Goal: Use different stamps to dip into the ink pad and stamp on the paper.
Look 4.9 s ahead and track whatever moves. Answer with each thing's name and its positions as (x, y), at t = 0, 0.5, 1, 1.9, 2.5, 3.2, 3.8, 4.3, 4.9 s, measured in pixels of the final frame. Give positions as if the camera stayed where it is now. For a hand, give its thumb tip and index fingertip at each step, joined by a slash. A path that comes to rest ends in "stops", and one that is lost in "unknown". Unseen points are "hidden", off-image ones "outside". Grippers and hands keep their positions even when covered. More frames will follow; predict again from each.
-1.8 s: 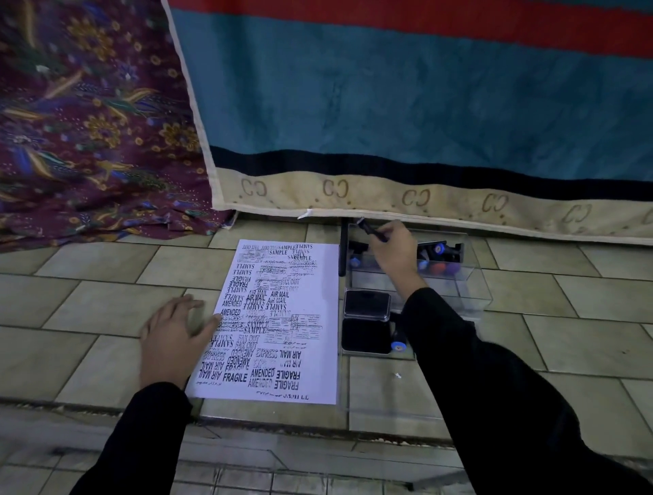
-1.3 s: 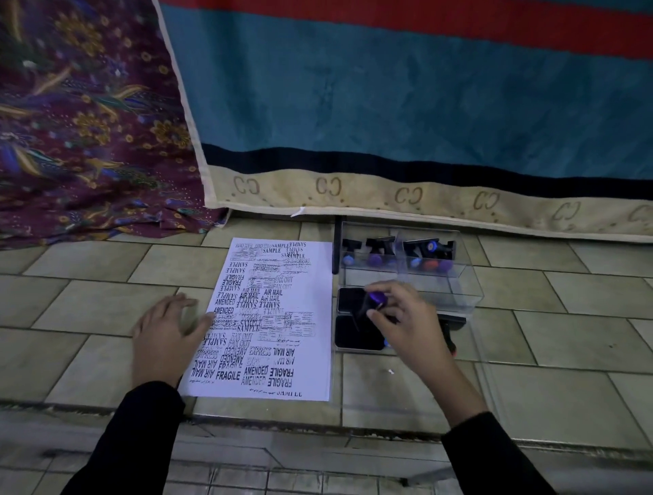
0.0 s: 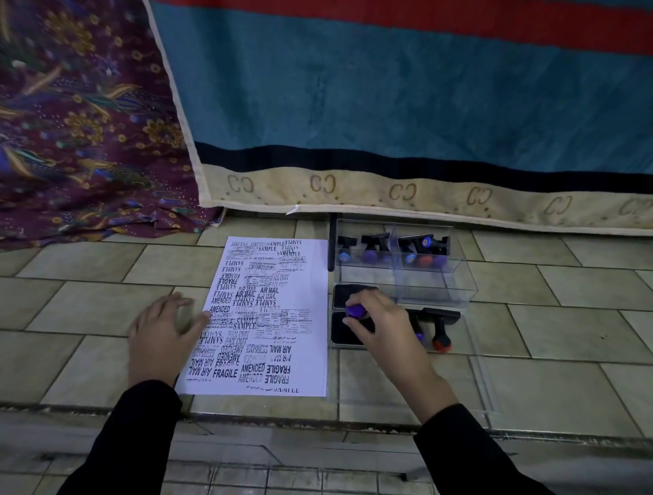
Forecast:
black stamp with purple cap: (356, 314) (353, 319) (293, 290) (325, 270) (359, 306) (357, 307) (303, 278) (288, 287) (288, 287)
right hand: (346, 320)/(347, 305) (348, 326)/(348, 316) (289, 289)/(286, 280) (326, 271)/(331, 260) (350, 307)/(353, 296) (352, 311)/(355, 306) (300, 278)/(301, 272) (285, 285)/(285, 280) (286, 283)/(285, 282)

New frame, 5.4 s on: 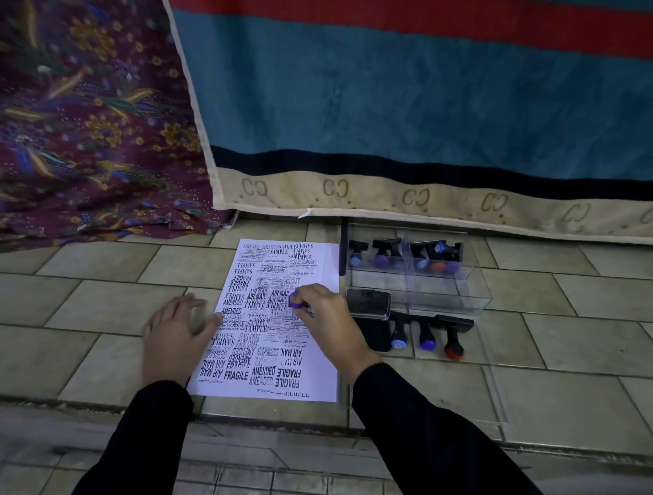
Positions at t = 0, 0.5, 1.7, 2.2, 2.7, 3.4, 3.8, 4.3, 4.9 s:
black stamp with purple cap: (298, 302) (321, 267) (407, 380) (404, 386) stops
black stamp with light blue cap: (356, 252) (356, 252) (356, 252) (356, 252) (356, 252) (357, 236) (371, 235) (372, 308) (368, 315)
right hand: (298, 306)/(296, 304) (320, 265)/(323, 252) (397, 412)/(401, 396) (373, 248)/(370, 247) (366, 251)/(357, 251) (361, 244)/(363, 240) (374, 244)/(375, 232) (361, 309)/(362, 295) (364, 322)/(360, 297)

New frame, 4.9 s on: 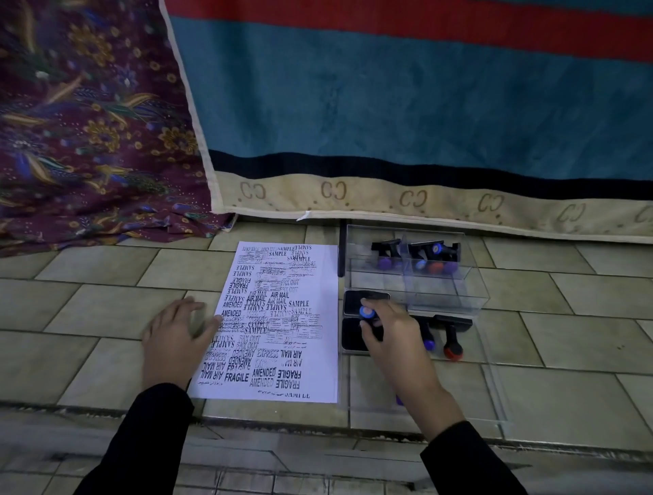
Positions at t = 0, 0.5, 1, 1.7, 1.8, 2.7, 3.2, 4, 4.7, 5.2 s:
black stamp with light blue cap: (367, 315) (327, 287) (296, 281) (306, 277) (325, 266) (366, 327) (368, 320) (300, 277) (298, 286) (300, 283)
right hand: (363, 323)/(359, 299) (328, 284)/(327, 272) (295, 275)/(293, 268) (306, 273)/(305, 268) (327, 262)/(328, 252) (361, 334)/(360, 325) (362, 328)/(361, 315) (301, 272)/(301, 270) (306, 284)/(300, 285) (305, 282)/(303, 278)

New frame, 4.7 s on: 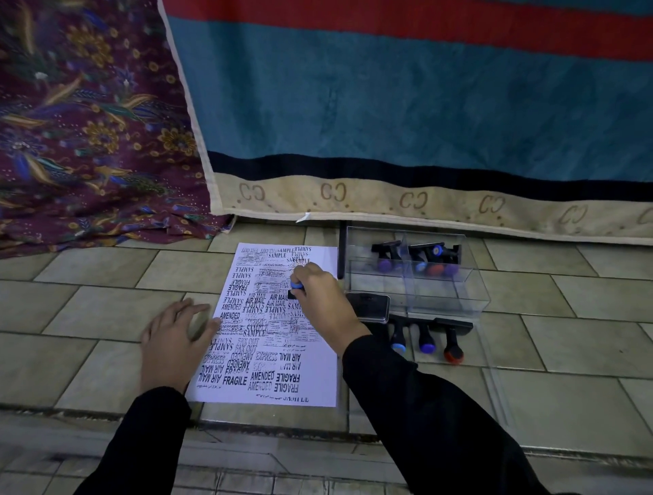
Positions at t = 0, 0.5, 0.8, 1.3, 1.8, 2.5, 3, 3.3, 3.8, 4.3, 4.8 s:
black stamp with light blue cap: (297, 289) (299, 288) (384, 284) (438, 382) (434, 383) stops
black stamp with purple cap: (384, 255) (384, 255) (384, 255) (384, 255) (384, 255) (384, 255) (380, 253) (378, 243) (375, 266) (378, 318) (364, 323)
right hand: (305, 286)/(299, 287) (305, 285)/(302, 281) (379, 284)/(378, 264) (436, 396)/(431, 392) (442, 417)/(429, 399) (380, 248)/(389, 249) (386, 248)/(391, 245) (372, 248)/(389, 247) (374, 269)/(375, 254) (365, 321)/(369, 302) (359, 324)/(357, 317)

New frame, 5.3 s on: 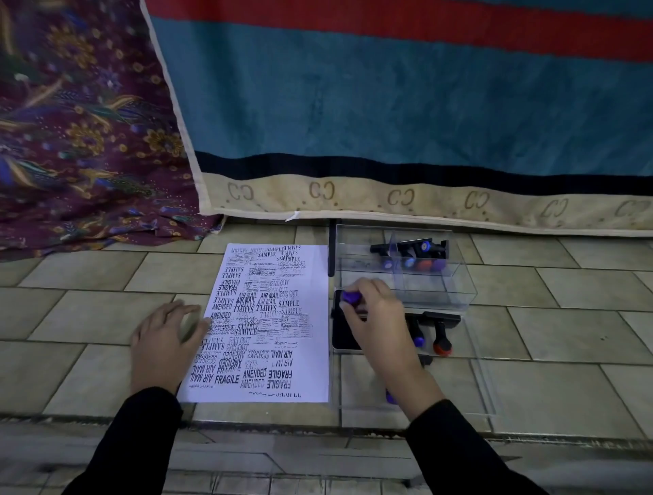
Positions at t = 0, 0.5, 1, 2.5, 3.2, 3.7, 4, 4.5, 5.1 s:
black stamp with purple cap: (348, 302) (299, 270) (294, 276) (365, 320) (364, 320) (306, 262) (298, 269) stops
right hand: (344, 303)/(344, 292) (297, 266)/(298, 261) (298, 271)/(295, 270) (359, 323)/(358, 312) (358, 326)/(359, 318) (306, 261)/(307, 253) (297, 267)/(296, 260) (304, 268)/(301, 271) (308, 267)/(300, 268)

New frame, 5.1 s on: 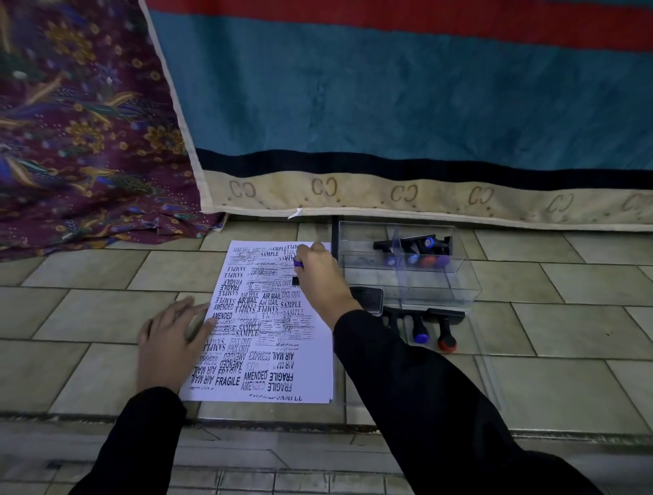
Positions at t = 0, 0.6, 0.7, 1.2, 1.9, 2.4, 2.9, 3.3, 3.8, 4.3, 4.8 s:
black stamp with purple cap: (298, 269) (324, 245) (341, 250) (450, 335) (449, 369) (450, 376) stops
black stamp with blue cap: (388, 250) (388, 250) (388, 250) (388, 250) (388, 250) (388, 250) (384, 249) (376, 226) (374, 299) (367, 319) (366, 323)
right hand: (311, 265)/(303, 266) (326, 243)/(329, 236) (345, 249)/(351, 234) (462, 357)/(463, 339) (444, 403)/(449, 380) (390, 236)/(392, 237) (387, 247)/(400, 239) (371, 231)/(381, 227) (366, 303)/(369, 289) (362, 321)/(357, 304) (362, 326)/(357, 311)

